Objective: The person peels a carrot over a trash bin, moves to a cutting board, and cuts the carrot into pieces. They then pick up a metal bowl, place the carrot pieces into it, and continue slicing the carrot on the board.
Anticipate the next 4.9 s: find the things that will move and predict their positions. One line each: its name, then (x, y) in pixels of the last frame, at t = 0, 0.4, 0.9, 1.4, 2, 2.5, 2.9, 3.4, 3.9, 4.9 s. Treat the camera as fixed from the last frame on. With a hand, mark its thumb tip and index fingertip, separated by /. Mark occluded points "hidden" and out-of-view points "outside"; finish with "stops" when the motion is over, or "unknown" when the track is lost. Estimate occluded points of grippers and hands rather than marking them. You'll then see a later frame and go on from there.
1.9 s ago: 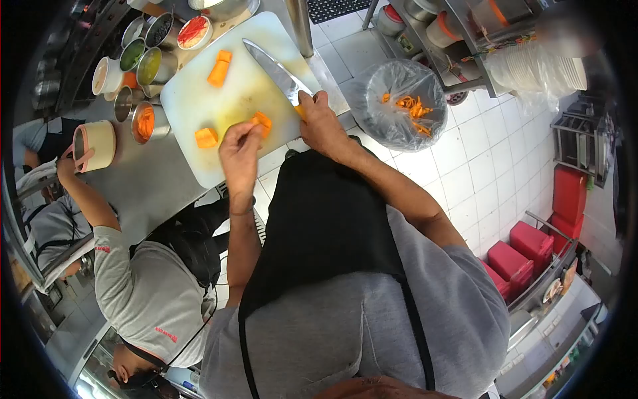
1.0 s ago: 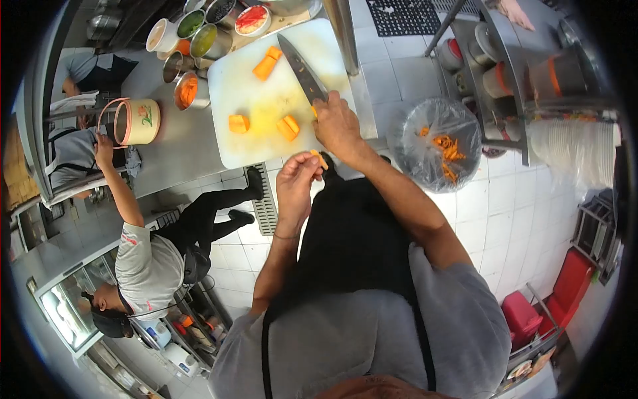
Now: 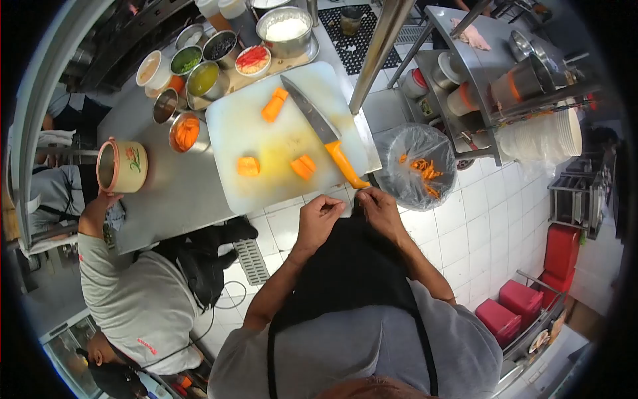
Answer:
left hand: (342, 204)/(339, 204) (318, 199)/(316, 198) (380, 210)/(376, 208) (482, 266)/(480, 263) (532, 225)/(529, 223) (554, 205)/(551, 204) (564, 192)/(561, 191) (567, 162)/(564, 160) (562, 153)/(557, 150) (541, 191)/(538, 192)
right hand: (360, 195)/(357, 197) (370, 210)/(367, 208) (419, 238)/(416, 234) (489, 273)/(484, 273) (502, 258)/(499, 260) (477, 279)/(474, 282) (526, 233)/(524, 234) (547, 194)/(545, 196) (582, 127)/(581, 128) (588, 101)/(588, 100)

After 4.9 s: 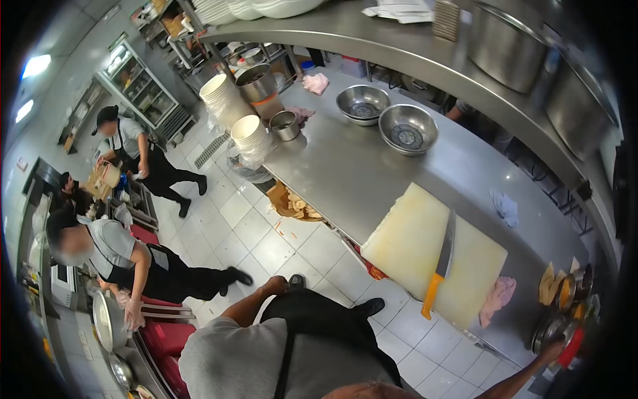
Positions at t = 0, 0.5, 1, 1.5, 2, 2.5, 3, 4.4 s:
steel mixing bowl: (551, 334) (318, 222) (201, 201) (190, 150) (183, 133) (182, 103) (185, 89) (207, 64)
left hand: (287, 288)/(287, 286) (261, 277)/(260, 279) (211, 216)/(212, 217) (214, 271)/(216, 275) (180, 212)/(182, 215) (184, 112)/(190, 119) (184, 101)/(186, 100) (211, 71)/(213, 71)
right hand: (560, 340)/(562, 341) (331, 255)/(333, 249) (216, 214)/(217, 210) (202, 163)/(203, 161) (192, 144)/(194, 142) (191, 117)/(190, 115) (196, 83)/(198, 81) (198, 2)/(199, 0)

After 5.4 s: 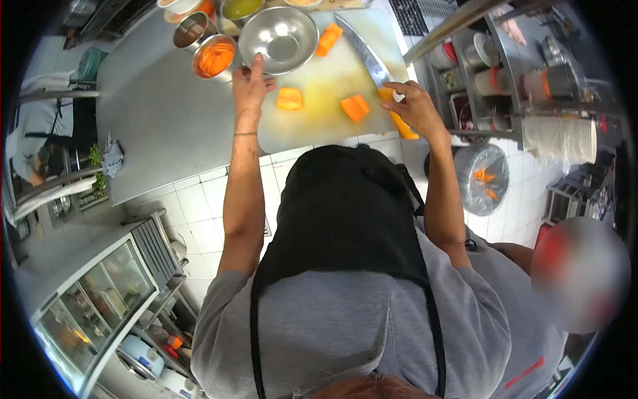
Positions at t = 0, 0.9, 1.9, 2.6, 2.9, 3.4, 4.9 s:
chef's knife with orange handle: (379, 78) (390, 88) (399, 90) (397, 89) stops
steel mixing bowl: (278, 41) (297, 45) stops
half-round carrot chunk: (355, 108) (361, 103) (370, 111) (363, 99) (360, 106) (367, 109) (346, 90)
left hand: (261, 58)/(258, 66) (367, 116)/(367, 94) (374, 114)/(362, 102) (358, 103)/(359, 88) (340, 102)/(353, 97) (354, 105)/(368, 102) (347, 99)/(345, 74)
right hand: (387, 106)/(385, 86) (416, 134)/(406, 103) (428, 136)/(420, 107) stops

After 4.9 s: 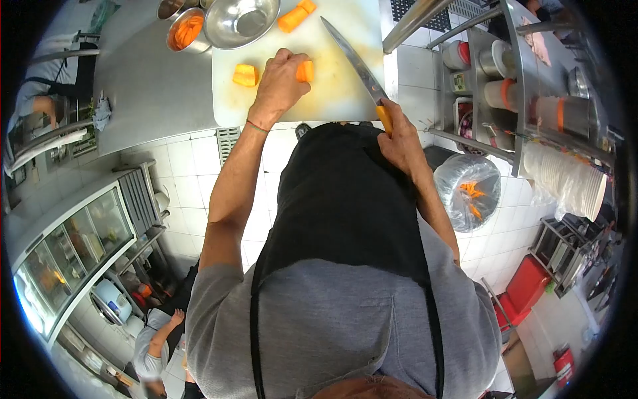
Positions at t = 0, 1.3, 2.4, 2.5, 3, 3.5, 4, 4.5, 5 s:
chef's knife with orange handle: (364, 76) (364, 77) (364, 78) (364, 78) (362, 81) (360, 80) (357, 81) (384, 90) (374, 111)
half-round carrot chunk: (304, 71) (309, 98) (310, 101) (311, 101) (311, 100) (319, 95) (296, 97) (308, 95) (335, 88)
left hand: (303, 81)/(305, 54) (312, 105)/(313, 87) (314, 107)/(313, 91) (314, 107)/(315, 91) (315, 106)/(315, 91) (310, 100)/(322, 87) (305, 103)/(281, 90) (305, 101)/(306, 87) (335, 102)/(329, 79)
right hand: (386, 132)/(385, 99) (385, 135)/(385, 100) (375, 128)/(385, 106) (375, 128)/(385, 107) (374, 127)/(384, 108) (373, 125)/(381, 105) (373, 126)/(381, 106) (397, 122)/(399, 112) (383, 133)/(392, 140)

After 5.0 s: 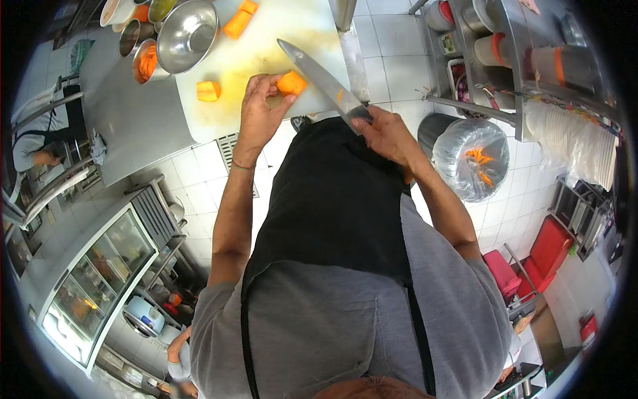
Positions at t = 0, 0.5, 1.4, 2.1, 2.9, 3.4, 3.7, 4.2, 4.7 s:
chef's knife with orange handle: (339, 98) (335, 106) stops
right hand: (351, 119)/(365, 124) (353, 132)/(366, 135) (350, 134)/(363, 135) (350, 136)/(364, 134) (347, 137)/(358, 131) (349, 128)/(358, 129) stops

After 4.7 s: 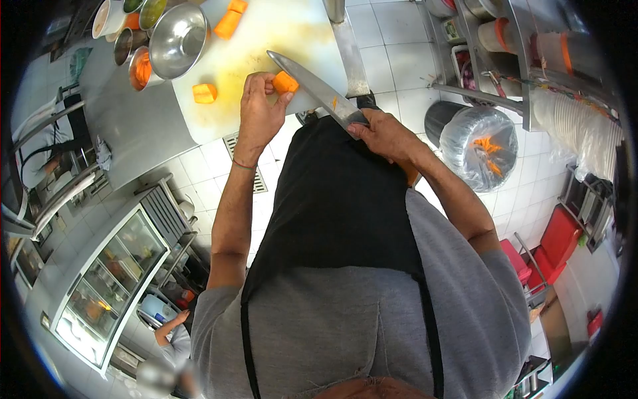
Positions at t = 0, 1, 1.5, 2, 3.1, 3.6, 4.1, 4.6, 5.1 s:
chef's knife with orange handle: (331, 102) (324, 104) (323, 106) (329, 99) (311, 98) (320, 66) (315, 63) stops
half-round carrot chunk: (285, 83) (286, 83) (287, 82) (287, 83) (281, 93) (287, 83) (287, 83) (273, 91) (267, 121)
thin carrot sliver: hidden hidden hidden hidden (283, 81) (242, 90) (178, 45) stops
left hand: (289, 93)/(275, 78) (289, 94)/(275, 78) (290, 93)/(276, 77) (289, 95)/(276, 76) (268, 70)/(274, 81) (223, 95)/(228, 94) (280, 92)/(260, 64) (256, 94)/(269, 67) (275, 141)/(264, 90)
right hand: (349, 125)/(360, 130) (339, 132)/(353, 135) (333, 136)/(346, 148) (343, 125)/(355, 129) (335, 125)/(345, 128) (335, 90)/(347, 95) stops

